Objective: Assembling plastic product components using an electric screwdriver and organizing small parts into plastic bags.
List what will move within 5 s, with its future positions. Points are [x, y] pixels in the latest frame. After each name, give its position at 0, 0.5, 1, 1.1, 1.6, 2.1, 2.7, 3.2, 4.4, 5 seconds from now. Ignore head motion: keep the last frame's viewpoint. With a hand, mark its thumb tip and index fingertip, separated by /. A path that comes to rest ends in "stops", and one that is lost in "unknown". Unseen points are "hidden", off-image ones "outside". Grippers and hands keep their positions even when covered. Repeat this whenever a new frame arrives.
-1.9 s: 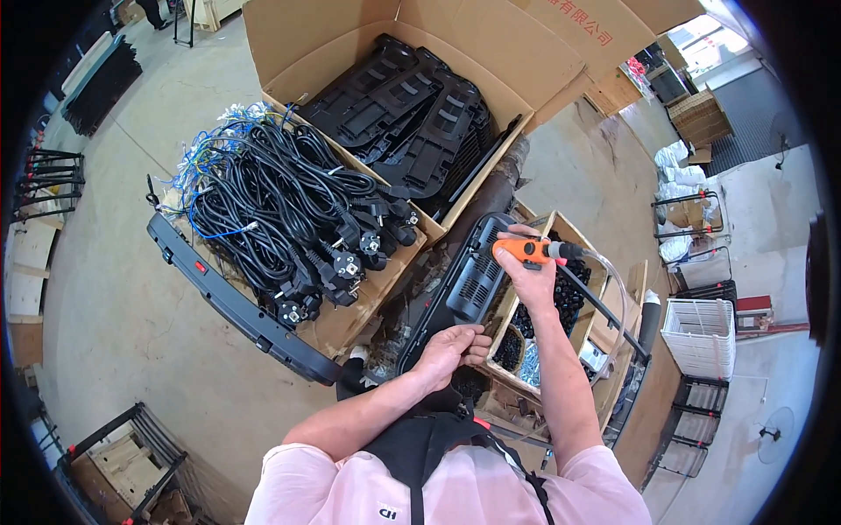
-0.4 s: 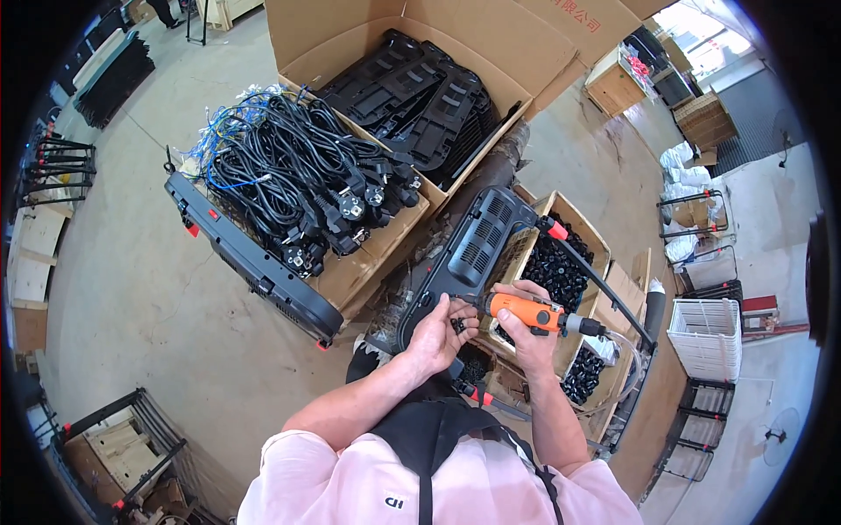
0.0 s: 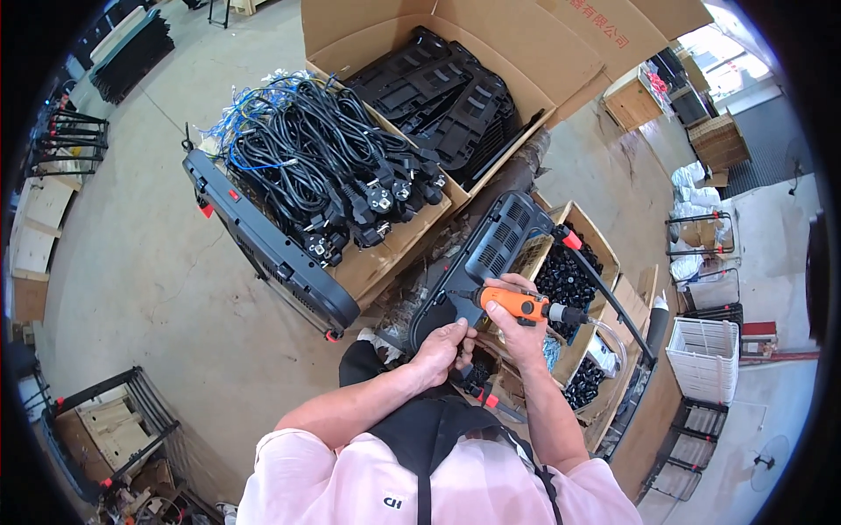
orange electric screwdriver: [519, 304] [500, 296] [515, 309] [529, 320] [533, 339] [511, 332] [478, 324] [548, 342] [504, 402] [506, 390]
left hand: [462, 325]/[475, 335] [456, 329]/[468, 333] [450, 321]/[463, 324] [446, 315]/[459, 319] [444, 310]/[457, 315] [443, 312]/[452, 306] [448, 320]/[461, 318] [450, 322]/[463, 324] [486, 391]/[463, 382] [485, 385]/[463, 380]
right hand: [490, 306]/[505, 279] [472, 300]/[481, 278] [484, 309]/[499, 279] [498, 320]/[514, 291] [505, 339]/[520, 311] [480, 332]/[497, 302] [453, 326]/[459, 303] [511, 342]/[532, 312] [501, 401]/[493, 397] [500, 447]/[490, 442]

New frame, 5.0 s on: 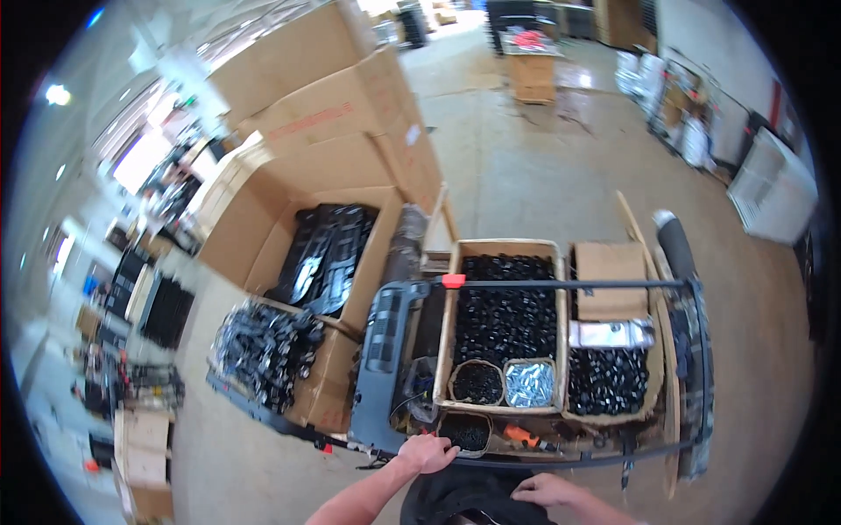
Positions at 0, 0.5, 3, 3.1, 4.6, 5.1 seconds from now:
black plastic console with tubular frame: [381, 367] [386, 369] [212, 442] [210, 453] [249, 411] [247, 415]
left hand: [456, 447]/[444, 450] [461, 439]/[450, 441] [233, 477]/[234, 473] [231, 476]/[232, 471] [258, 410]/[259, 405] [258, 405]/[259, 403]
right hand: [515, 498]/[514, 496] [543, 281]/[548, 267] [424, 504]/[431, 491] [409, 512]/[410, 502] [354, 466]/[358, 457] [343, 456]/[358, 446]

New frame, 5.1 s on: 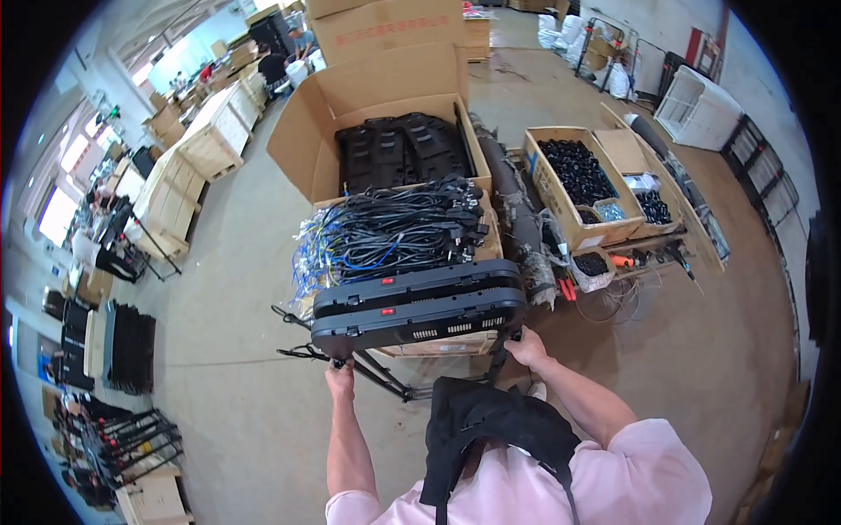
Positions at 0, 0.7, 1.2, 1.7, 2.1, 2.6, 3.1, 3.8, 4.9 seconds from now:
black plastic console with tubular frame: [418, 322] [427, 319] [452, 319] stops
open, nearly empty clear plastic bag: [553, 236] [553, 236] [553, 236] [553, 236] [553, 236] [553, 236] [547, 238] [580, 167] [582, 180]
left hand: [350, 359]/[348, 357] [352, 360]/[347, 360] [385, 398]/[388, 405] [446, 426]/[444, 431] [527, 371]/[520, 369] [554, 272]/[553, 261] [545, 257]/[541, 260] [596, 165]/[593, 162] [641, 387]/[631, 389]
right hand: [508, 343]/[512, 328] [507, 347]/[514, 331] [523, 386]/[530, 379] [573, 415]/[575, 416] [598, 423]/[597, 421] [612, 452]/[608, 453] [650, 376]/[647, 376] [665, 335]/[661, 335] [654, 335]/[649, 333]

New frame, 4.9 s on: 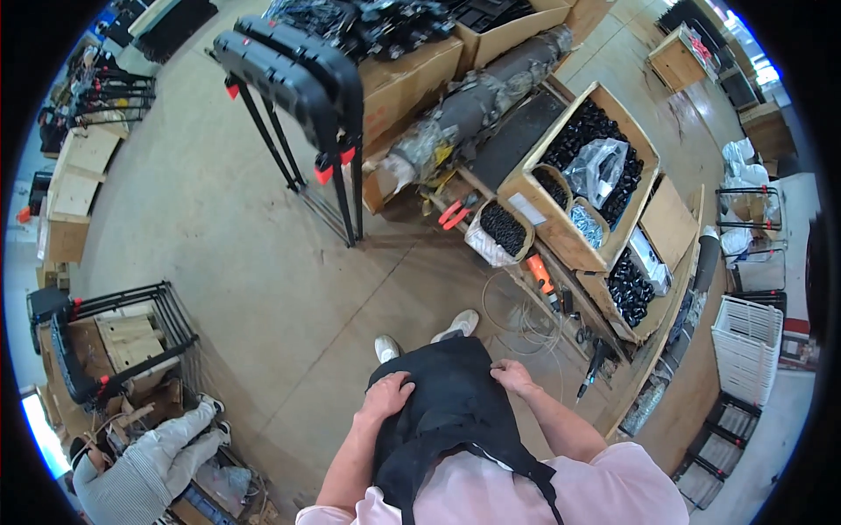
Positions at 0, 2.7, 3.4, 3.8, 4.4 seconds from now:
full plastic bag of black parts with label: hidden [484, 237] [437, 355] [446, 340] [433, 310]
left hand: [411, 384]/[406, 374] [405, 289]/[403, 282] [400, 390]/[391, 359] [411, 364]/[401, 354] [395, 327]/[379, 338]
right hand: [492, 373]/[494, 367] [516, 250]/[521, 245] [444, 360]/[447, 350] [471, 336]/[467, 330] [478, 291]/[475, 284]

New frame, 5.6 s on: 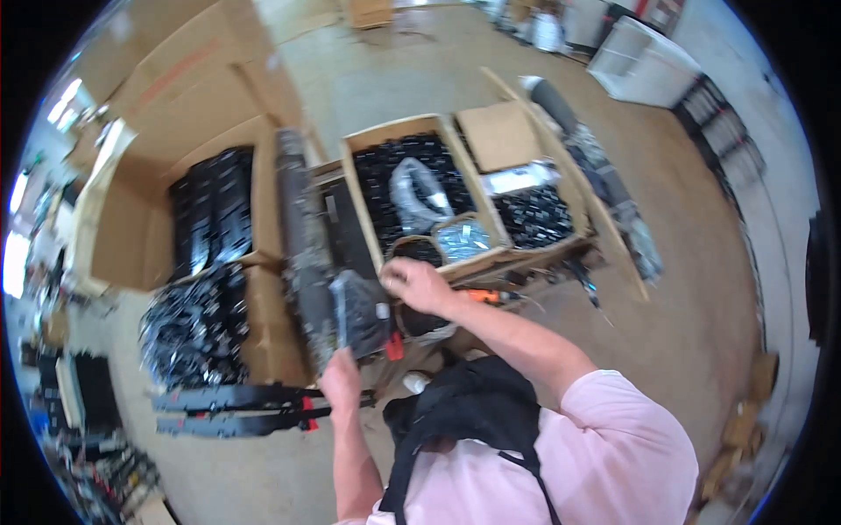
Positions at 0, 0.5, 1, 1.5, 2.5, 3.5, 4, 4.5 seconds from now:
black-handled scissors: [549, 274] [549, 274] [550, 282] [550, 290] [380, 384] [350, 372] [346, 365] [344, 358]
left hand: [347, 351]/[347, 359] [337, 363]/[328, 368] [334, 363]/[324, 368] [340, 340]/[332, 348] [342, 346]/[332, 353] [339, 345]/[329, 349] stops
right hand: [393, 284]/[388, 279] [547, 297]/[547, 291] [551, 282]/[544, 273] [554, 305]/[545, 290] [387, 388]/[370, 387] [353, 370]/[339, 369] [351, 361]/[338, 361] [349, 355]/[337, 360]

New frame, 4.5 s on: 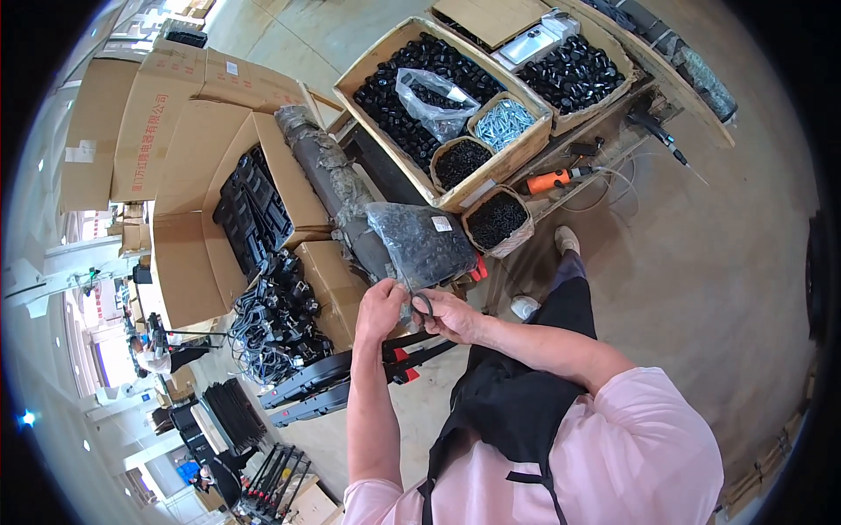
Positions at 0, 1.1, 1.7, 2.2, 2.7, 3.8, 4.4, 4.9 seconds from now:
full plastic bag of black parts with label: [420, 243] [421, 239] [419, 240] [419, 237] [417, 236] [419, 236] [409, 227] [407, 224]
black-handled scissors: [417, 299] [420, 287] [423, 279] [415, 277] [413, 274] [406, 250] [400, 243] [398, 237]
left hand: [401, 286]/[402, 298] [403, 266]/[396, 274] [394, 271]/[402, 279] [393, 262]/[391, 270] [391, 265]/[393, 272] [395, 271]/[399, 280] [383, 234]/[380, 243] [385, 238]/[383, 244]
right hand: [418, 296]/[410, 305] [414, 282]/[408, 287] [419, 276]/[413, 286] [414, 277]/[410, 286] [408, 275]/[405, 279] [403, 259]/[400, 258] [396, 243]/[394, 245] [394, 234]/[393, 240]

